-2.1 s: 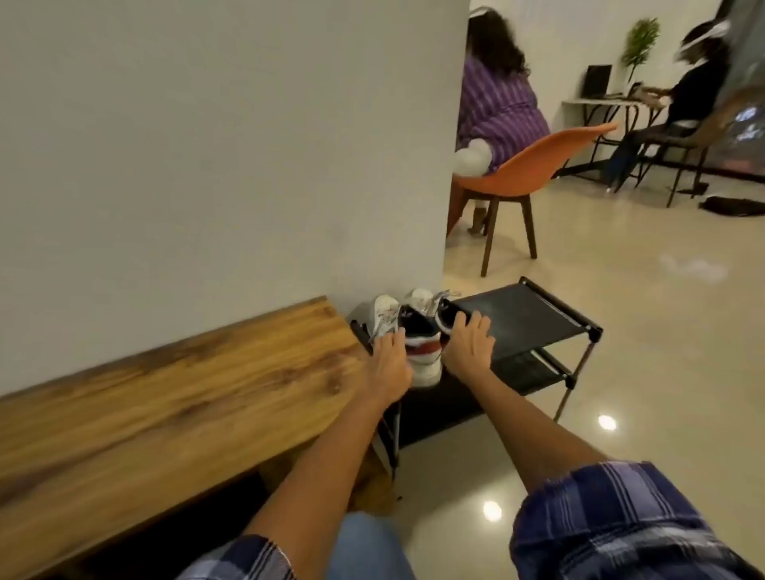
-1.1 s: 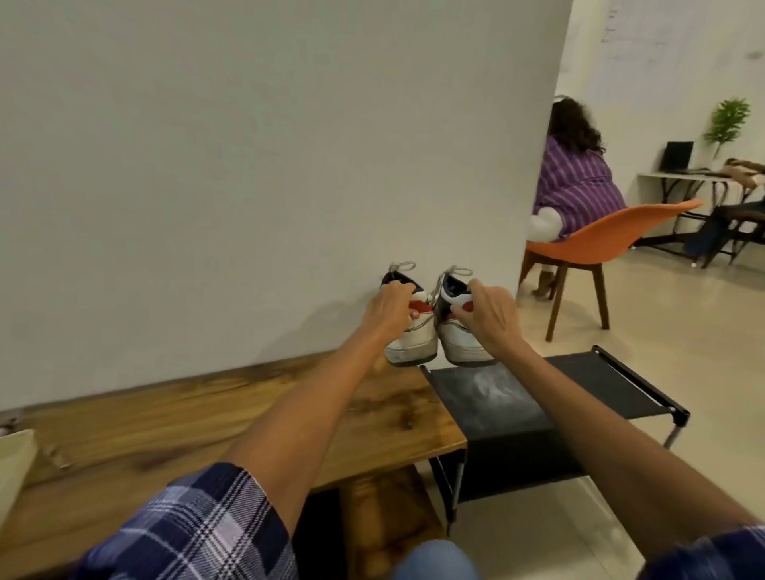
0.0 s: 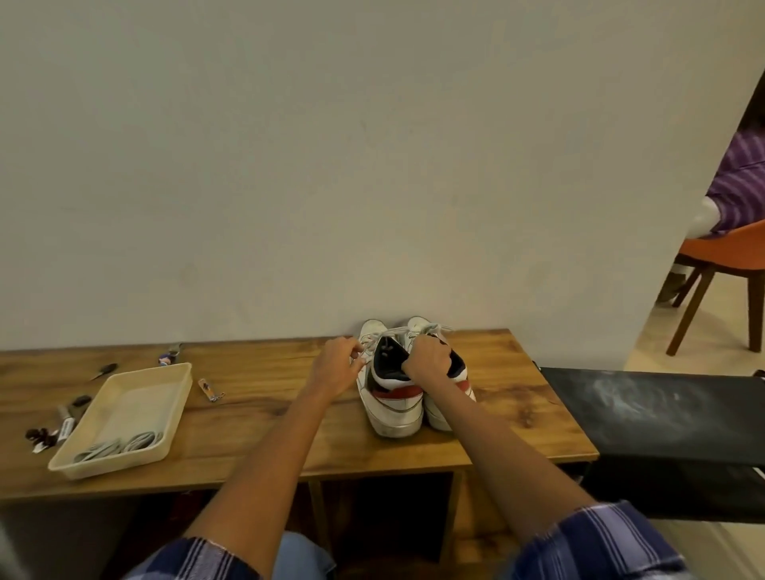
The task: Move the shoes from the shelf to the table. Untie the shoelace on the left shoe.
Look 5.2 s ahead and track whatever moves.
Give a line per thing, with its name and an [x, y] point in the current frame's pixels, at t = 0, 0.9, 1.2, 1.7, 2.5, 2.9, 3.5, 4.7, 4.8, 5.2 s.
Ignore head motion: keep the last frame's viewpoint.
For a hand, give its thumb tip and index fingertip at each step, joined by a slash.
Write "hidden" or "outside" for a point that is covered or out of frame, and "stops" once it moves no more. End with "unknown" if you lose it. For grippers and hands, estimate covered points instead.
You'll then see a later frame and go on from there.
white and grey sneaker: [438, 373] [397, 398] [400, 396] [395, 393] stops
white and grey sneaker: [388, 380] [456, 393] [459, 394] [454, 391] stops
left hand: [365, 355]/[364, 350] [399, 354]/[392, 323] [394, 347]/[397, 329] [378, 348]/[390, 325] [402, 348]/[400, 344] [342, 336]/[345, 335] [352, 347]/[341, 333] [322, 343]/[317, 335] [344, 341]/[338, 323] [384, 340]/[389, 326]
right hand: [408, 358]/[418, 351] [431, 308]/[421, 301] [448, 322]/[452, 326] [445, 320]/[447, 326] [423, 341]/[422, 332] [410, 344]/[411, 343] [447, 300]/[446, 305] [444, 317]/[446, 325] [408, 347]/[414, 358] [397, 338]/[396, 332]

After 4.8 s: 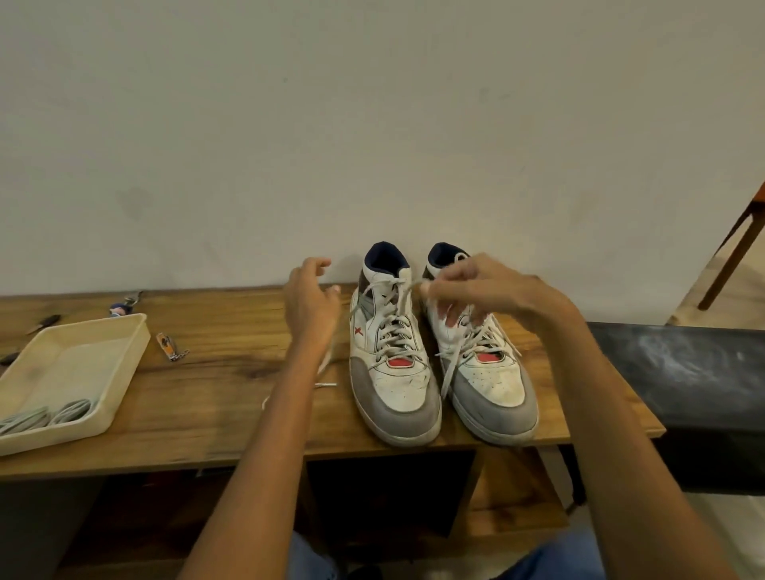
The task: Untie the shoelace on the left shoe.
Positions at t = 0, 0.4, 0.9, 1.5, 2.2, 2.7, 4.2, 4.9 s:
white shoelace: [392, 311] [394, 307] [393, 304] [395, 299] [394, 323] [393, 323] [382, 312] [370, 313]
left hand: [334, 284]/[326, 261] [387, 283]/[394, 265] [344, 269]/[351, 269] [235, 309]/[229, 309] [388, 280]/[384, 268] [389, 282]/[390, 276] [346, 231]/[346, 239] [295, 272]/[304, 279]
right hand: [421, 290]/[430, 305] [405, 281]/[403, 273] [417, 270]/[415, 271] [518, 193]/[523, 190] [395, 272]/[407, 270] [412, 274]/[405, 281] stops

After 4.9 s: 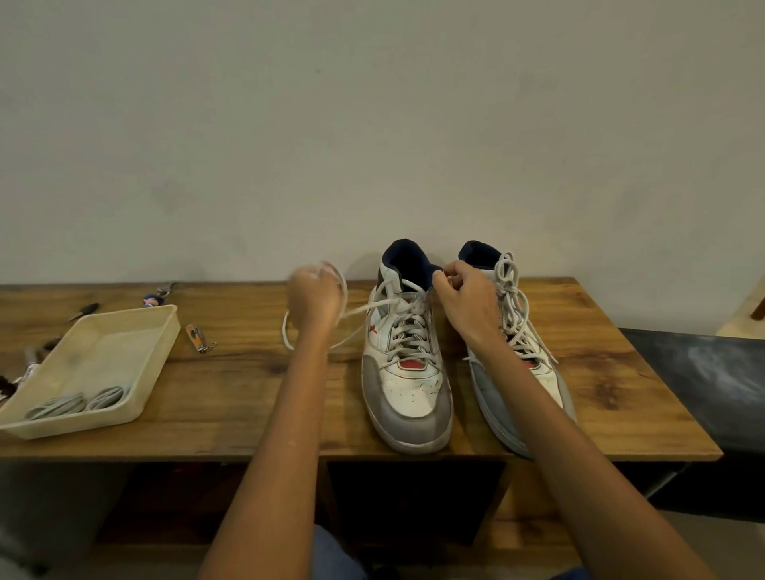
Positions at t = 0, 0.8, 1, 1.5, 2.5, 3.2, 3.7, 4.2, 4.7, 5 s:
white and grey sneaker: [406, 356] [402, 356] [408, 357] [410, 356] [405, 353] [392, 351] [394, 352] [392, 350] [392, 350] [398, 355]
white shoelace: [397, 313] [405, 311] [405, 314] [409, 315] [416, 308] [396, 325] [396, 324] [391, 317] [387, 310] [401, 329]
left hand: [321, 268]/[330, 276] [373, 278]/[378, 283] [377, 276]/[378, 280] [381, 276]/[381, 279] [362, 274]/[367, 274] [359, 267]/[359, 260] [396, 297]/[396, 289] [342, 267]/[347, 275] [334, 263]/[352, 271] [398, 282]/[400, 285]
right hand: [438, 269]/[437, 280] [428, 267]/[433, 249] [409, 261]/[405, 240] [413, 246]/[410, 235] [517, 147]/[495, 163] [430, 322]/[431, 318] [443, 272]/[443, 287] [419, 284]/[416, 286] stops

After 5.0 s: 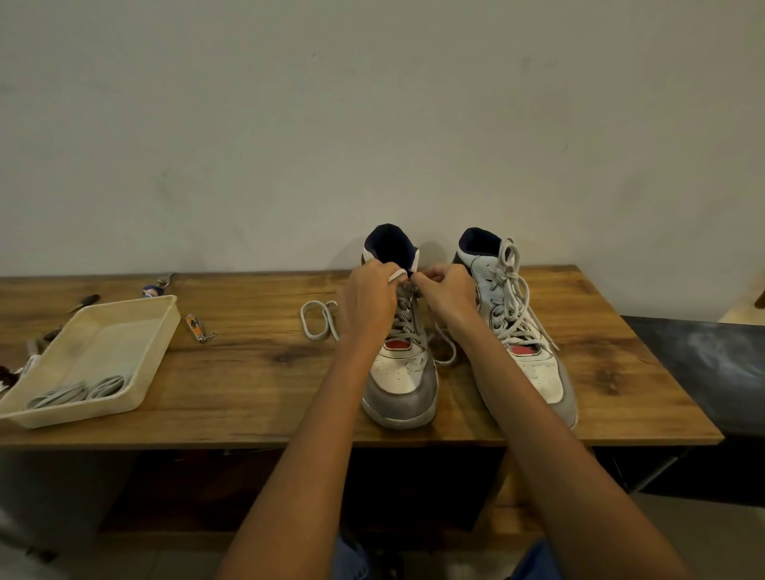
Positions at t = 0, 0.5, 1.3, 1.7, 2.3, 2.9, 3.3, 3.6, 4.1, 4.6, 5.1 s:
white shoelace: [403, 316] [401, 313] [384, 294] [399, 314] [388, 300] [396, 324] [389, 319] [392, 310] [388, 311] [391, 313] [405, 306]
left hand: [399, 269]/[401, 272] [386, 280]/[401, 277] [315, 246]/[320, 235] [405, 285]/[395, 283] [306, 251]/[307, 246] [384, 275]/[382, 283] [373, 288]/[374, 293] stops
right hand: [414, 270]/[413, 273] [415, 270]/[414, 273] [416, 272]/[414, 277] [416, 270]/[416, 274] [414, 270]/[414, 274] [396, 264]/[402, 256] [394, 285]/[391, 260] [406, 254]/[407, 234] [404, 260]/[398, 230] [404, 246]/[398, 226] [530, 133]/[510, 144]

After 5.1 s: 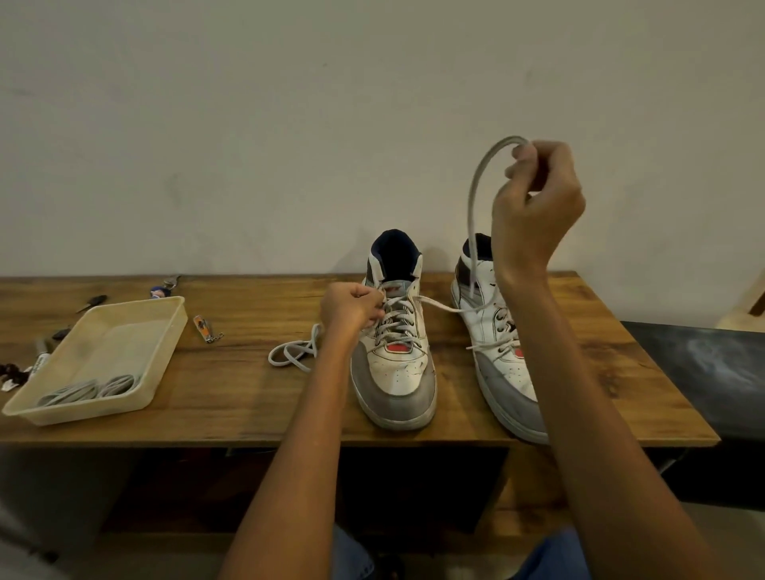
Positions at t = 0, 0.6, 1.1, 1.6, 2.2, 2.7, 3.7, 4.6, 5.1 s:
white shoelace: [412, 309] [401, 317] [397, 313] [389, 304] [406, 320] [404, 318] [399, 322] [384, 319] [389, 316]
left hand: [380, 294]/[381, 296] [387, 285]/[386, 277] [363, 281]/[382, 290] [334, 259]/[351, 262] [393, 284]/[393, 274] [416, 275]/[403, 288] [408, 298]/[379, 253] [349, 300]/[326, 293] [370, 285]/[371, 295]
right hand: [535, 145]/[515, 155] [456, 243]/[449, 241] [417, 285]/[414, 293] [415, 283]/[413, 289] [414, 284]/[411, 290] [411, 280]/[411, 287] [414, 283]/[410, 287] [418, 274]/[422, 260] [403, 285]/[416, 261]

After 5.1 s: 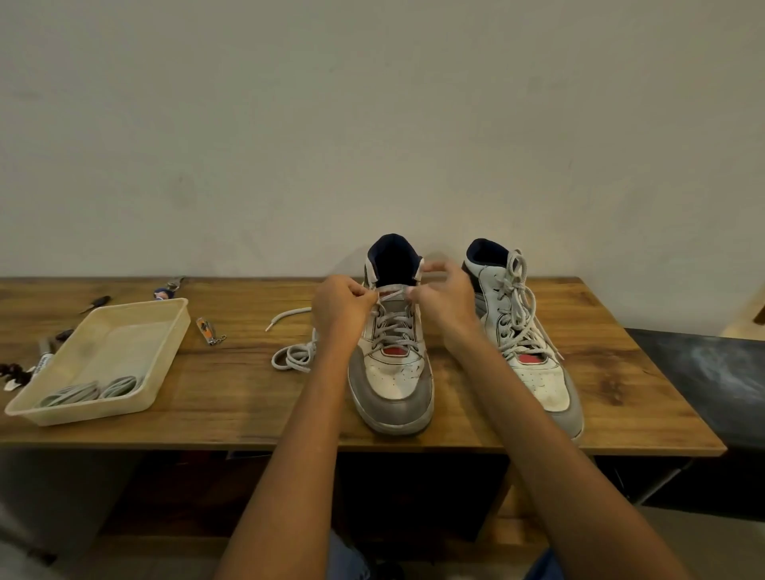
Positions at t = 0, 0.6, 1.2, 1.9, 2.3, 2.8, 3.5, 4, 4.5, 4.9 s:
white shoelace: [392, 321] [393, 320] [385, 325] [391, 316] [382, 323] [411, 298] [390, 321] [401, 327] [395, 329] [403, 327]
left hand: [373, 289]/[374, 299] [376, 292]/[380, 300] [375, 290]/[380, 299] [370, 291]/[375, 302] [372, 292]/[379, 301] [367, 296]/[375, 305] [369, 292]/[376, 303] [367, 296]/[377, 307] [391, 300]/[395, 290] [397, 305]/[405, 297]
right hand: [406, 290]/[419, 266] [420, 244]/[416, 248] [396, 290]/[390, 284] [411, 257]/[412, 262] [386, 296]/[384, 288] [490, 172]/[478, 198] [391, 287]/[389, 291] [433, 271]/[431, 282] [399, 288]/[412, 299] [419, 291]/[414, 302]

